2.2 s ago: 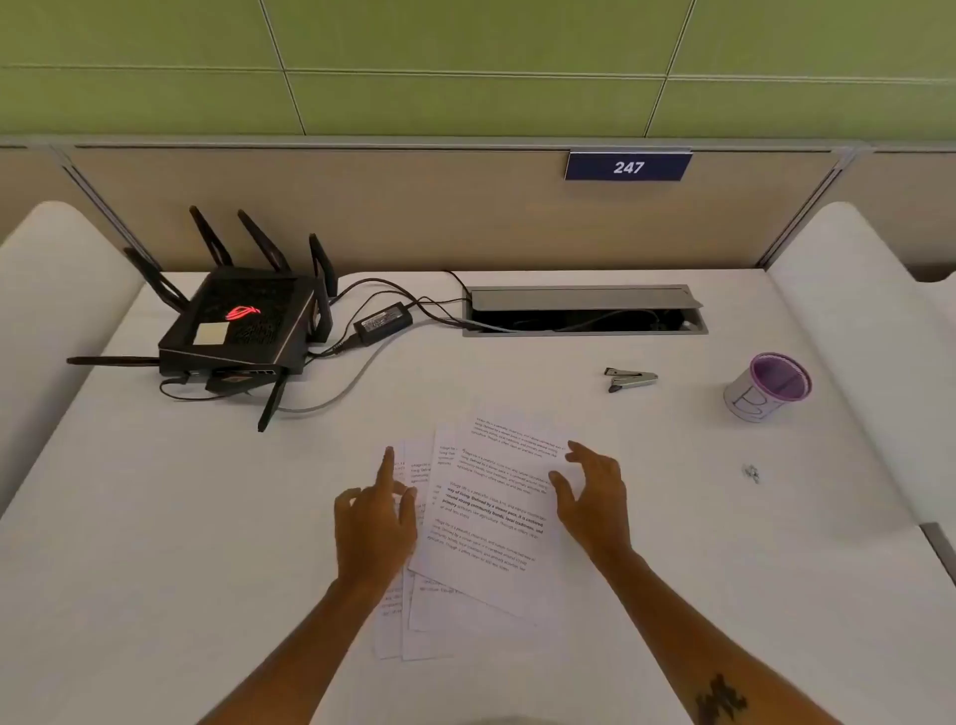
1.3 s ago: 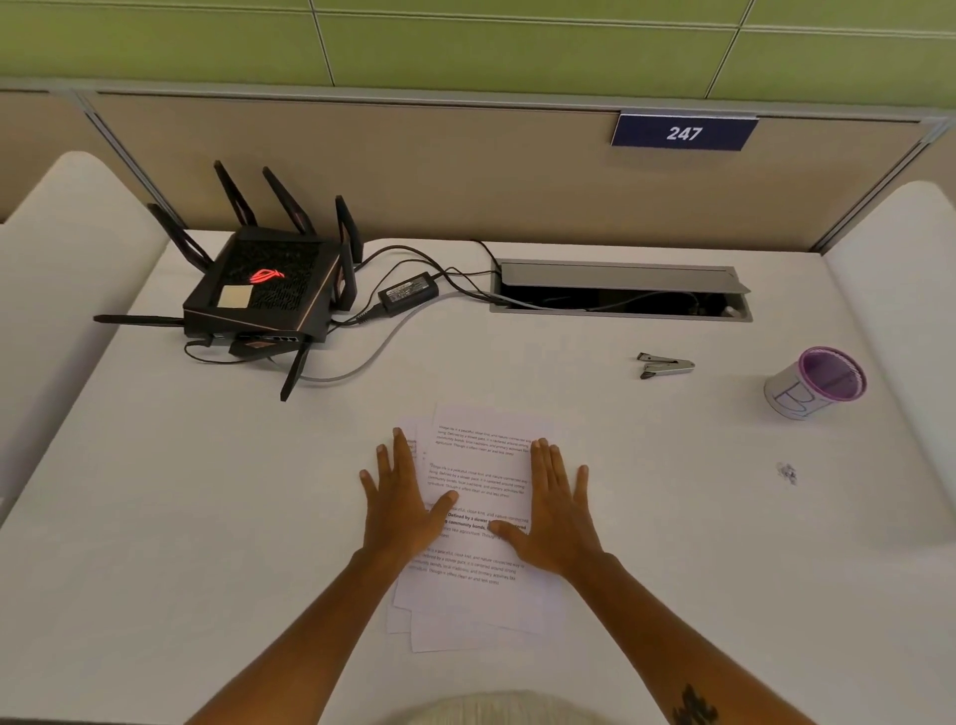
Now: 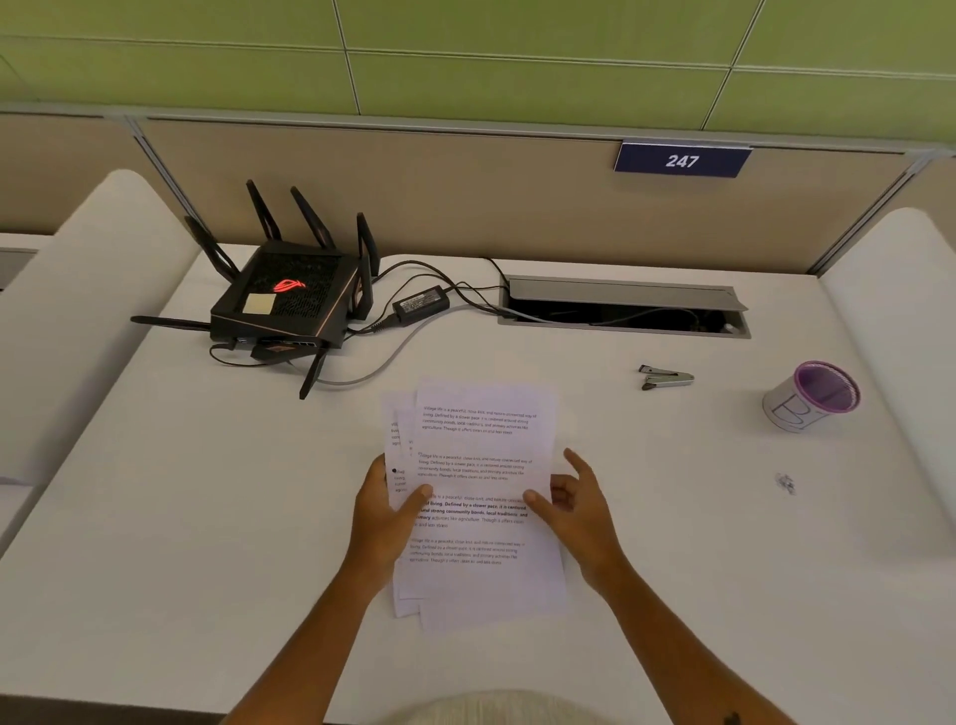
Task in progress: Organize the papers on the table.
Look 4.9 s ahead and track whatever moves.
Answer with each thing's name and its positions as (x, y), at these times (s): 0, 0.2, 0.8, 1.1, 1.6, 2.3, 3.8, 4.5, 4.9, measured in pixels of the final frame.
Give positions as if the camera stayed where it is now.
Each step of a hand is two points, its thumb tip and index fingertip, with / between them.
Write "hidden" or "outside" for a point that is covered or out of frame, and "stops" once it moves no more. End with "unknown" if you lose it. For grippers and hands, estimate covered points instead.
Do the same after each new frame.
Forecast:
stack of printed papers: (476, 502) (487, 515) (509, 428) (514, 463) (512, 460) (469, 457) (502, 507) (517, 498) (509, 469)
left hand: (429, 487)/(409, 460) (447, 492)/(429, 465) (456, 433)/(435, 406) (473, 470)/(441, 434) (466, 474)/(453, 457) (431, 480)/(424, 457) (420, 502)/(417, 498) (435, 532)/(432, 507) (472, 466)/(467, 453)
right hand: (524, 496)/(562, 454) (531, 488)/(536, 476) (565, 446)/(576, 418) (550, 476)/(573, 444) (549, 484)/(557, 455) (548, 492)/(551, 475) (609, 487)/(598, 474) (577, 488)/(569, 469) (576, 476)/(566, 454)

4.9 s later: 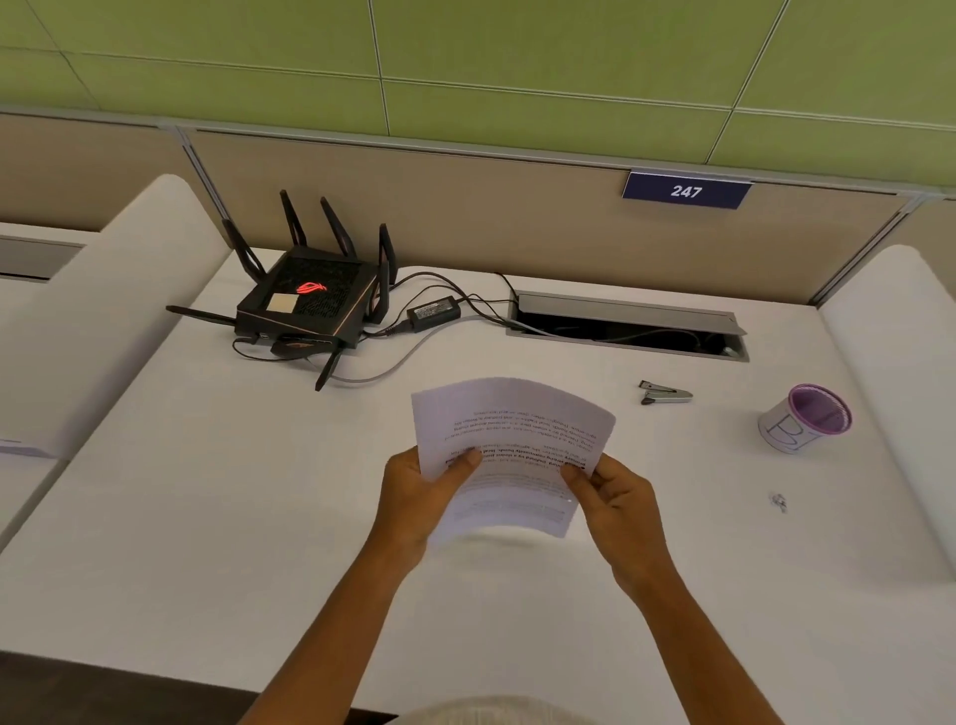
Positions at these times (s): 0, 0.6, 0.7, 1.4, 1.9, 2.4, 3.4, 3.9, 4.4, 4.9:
stack of printed papers: (508, 456) (517, 485) (513, 483) (467, 481) (500, 499) (502, 514) (536, 573) (534, 597) (528, 568) (516, 534)
left hand: (474, 454)/(470, 443) (481, 490)/(477, 482) (478, 489)/(472, 481) (439, 503)/(426, 476) (427, 497)/(418, 481) (428, 526)/(424, 516) (442, 544)/(427, 501) (493, 495)/(503, 492) (498, 471)/(508, 470) (480, 452)/(489, 450)
right hand: (571, 470)/(563, 448) (563, 492)/(552, 480) (560, 495)/(550, 478) (557, 507)/(558, 492) (594, 483)/(588, 476) (584, 514)/(582, 502) (562, 488)/(560, 496) (546, 496)/(550, 501) (539, 480)/(542, 470) (654, 417)/(669, 378)

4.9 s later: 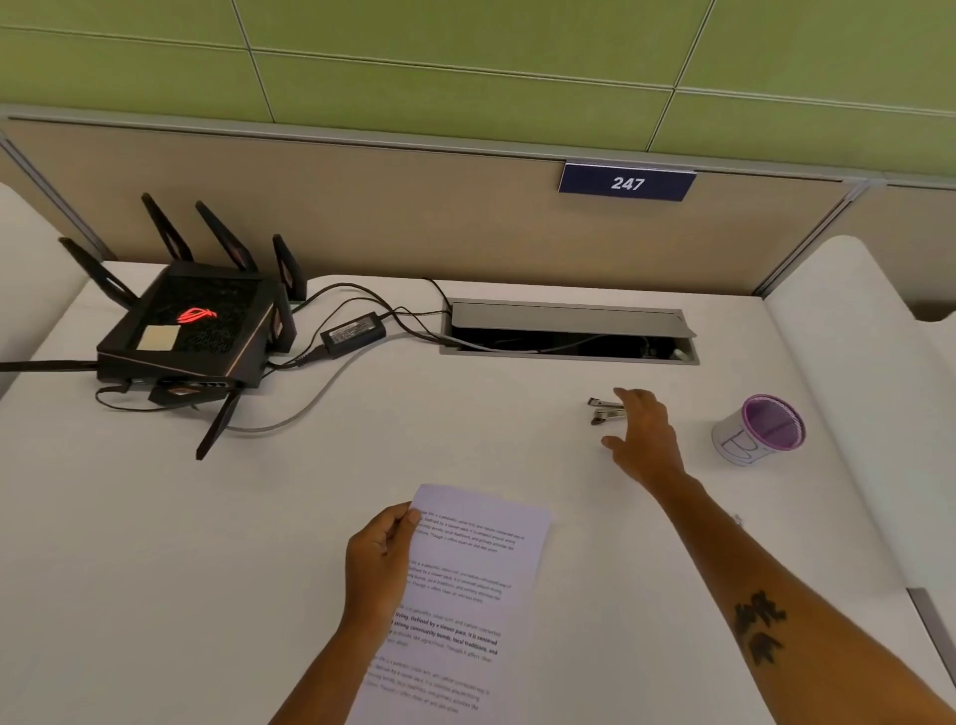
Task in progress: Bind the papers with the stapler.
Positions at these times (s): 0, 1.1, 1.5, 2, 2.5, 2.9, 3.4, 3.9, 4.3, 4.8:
stack of printed papers: (456, 613) (449, 627) (444, 646) (438, 672) (434, 673) (433, 675) (439, 676) (428, 659) (443, 652) (474, 657)
small metal stapler: (609, 410) (518, 450) (460, 509) (443, 536) (441, 535) (433, 538) (437, 538) (467, 476) (469, 568) (484, 578)
left hand: (409, 514)/(420, 508) (411, 518)/(420, 510) (415, 534)/(426, 530) (422, 545)/(429, 541) (425, 542)/(431, 529) (440, 544)/(439, 527) (440, 547)/(440, 537) (408, 539)/(400, 513) (403, 529)/(411, 516) (428, 560)/(437, 528)
right hand: (605, 444)/(619, 398) (503, 468)/(498, 442) (452, 529)/(439, 497) (445, 553)/(433, 534) (452, 540)/(445, 532) (460, 527)/(445, 525) (466, 525)/(449, 530) (467, 501)/(457, 462) (438, 572)/(441, 550) (456, 569)/(439, 582)

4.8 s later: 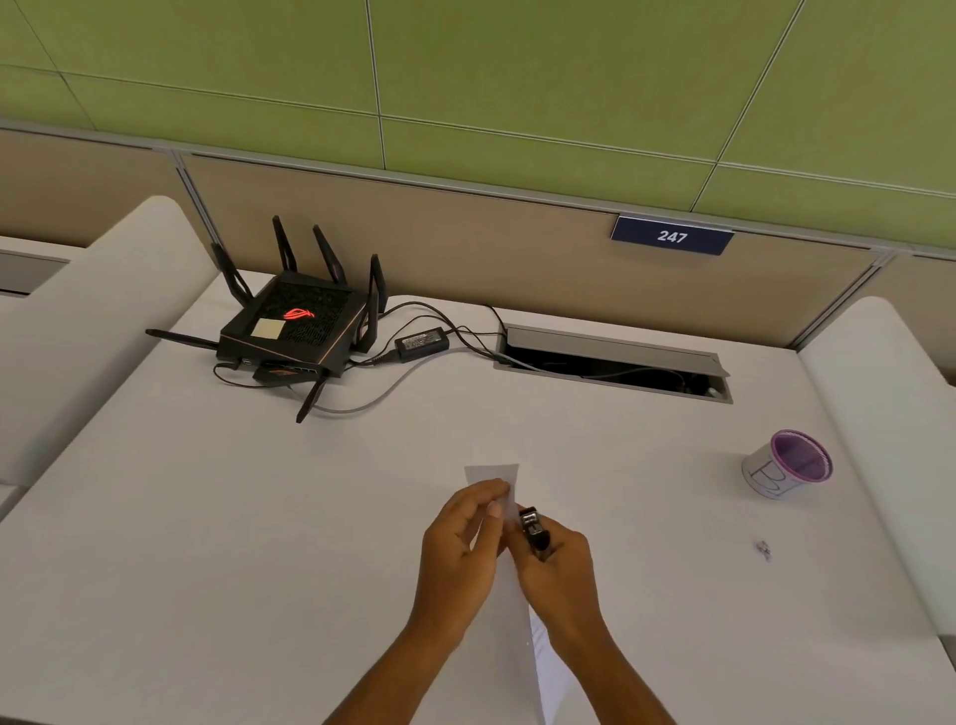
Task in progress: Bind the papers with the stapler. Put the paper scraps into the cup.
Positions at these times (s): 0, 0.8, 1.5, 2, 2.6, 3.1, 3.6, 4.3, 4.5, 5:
stack of printed papers: (523, 590) (511, 579) (506, 594) (488, 536) (482, 464) (463, 438) stops
small metal stapler: (535, 529) (572, 528) (601, 546) (593, 534) (559, 453) (528, 429) (527, 426) (595, 424) (618, 418) (633, 402)
left hand: (491, 507)/(499, 483) (545, 562)/(487, 475) (464, 563)/(464, 524) (447, 513)/(441, 481) (439, 451)/(432, 423) (421, 426)/(416, 404) (418, 425)/(413, 404) (469, 486)/(460, 457) (475, 494)/(463, 464) (481, 495)/(461, 466)
right hand: (511, 520)/(498, 526) (530, 510)/(513, 495) (560, 533)/(575, 507) (551, 531)/(559, 533) (529, 456)/(536, 462) (502, 433)/(517, 438) (503, 431)/(524, 437) (587, 430)/(597, 417) (616, 427)/(624, 415) (638, 413)/(635, 399)

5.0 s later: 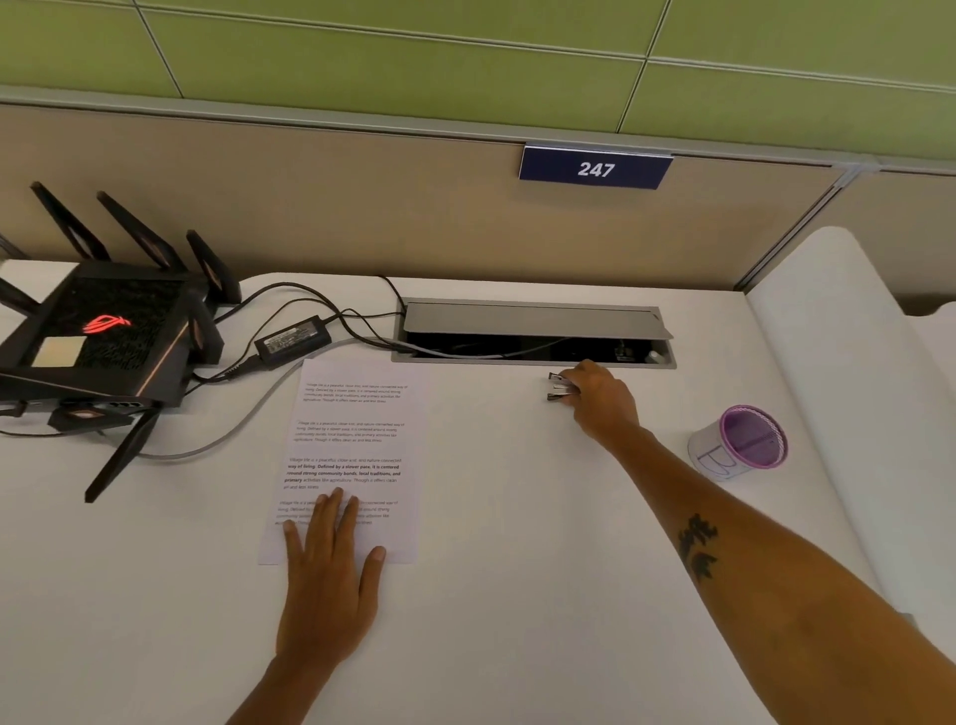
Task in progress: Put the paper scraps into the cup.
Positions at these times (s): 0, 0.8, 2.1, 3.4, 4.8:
small paper scraps: (711, 545) (711, 545) (711, 545) hidden (763, 436)
left hand: (374, 547)/(351, 504) (403, 554)/(364, 500) (642, 611)/(608, 541) (637, 599)/(610, 538) (633, 596)/(611, 537)
right hand: (569, 399)/(566, 381) (574, 449)/(599, 404) (715, 587)/(748, 543) (732, 578)/(717, 572) (780, 431)/(776, 423)

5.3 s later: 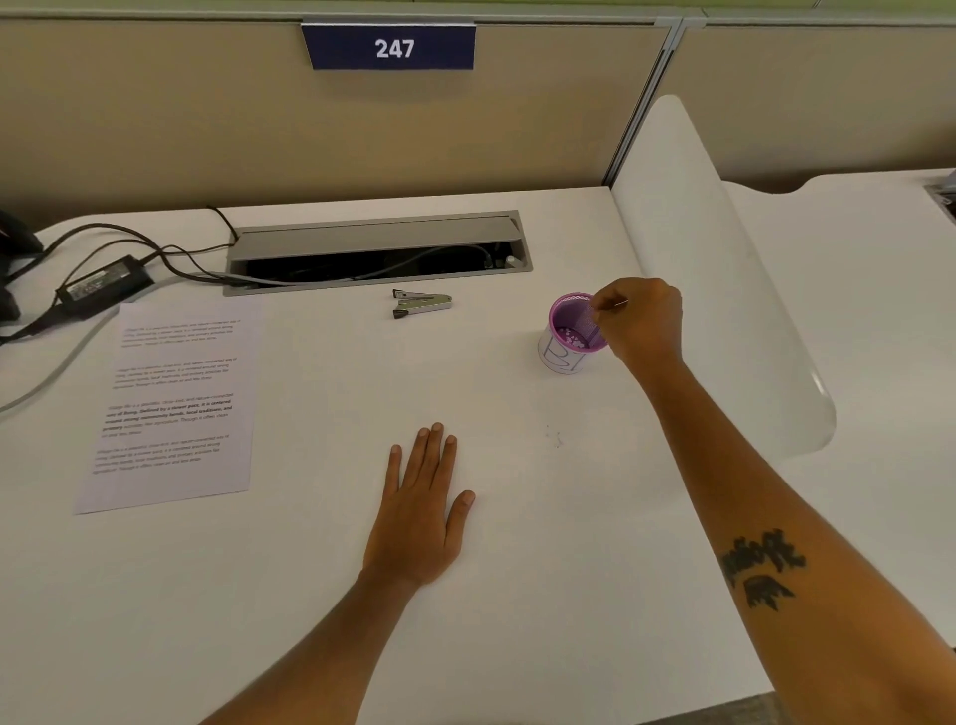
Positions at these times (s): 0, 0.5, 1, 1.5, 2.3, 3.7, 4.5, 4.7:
right hand: (604, 309)/(597, 305) (557, 394)/(543, 389) (582, 463)/(551, 429) (575, 452)/(558, 435) (585, 451)/(570, 425) (551, 443)/(555, 427) (550, 436)/(550, 436) (556, 434)/(552, 438)

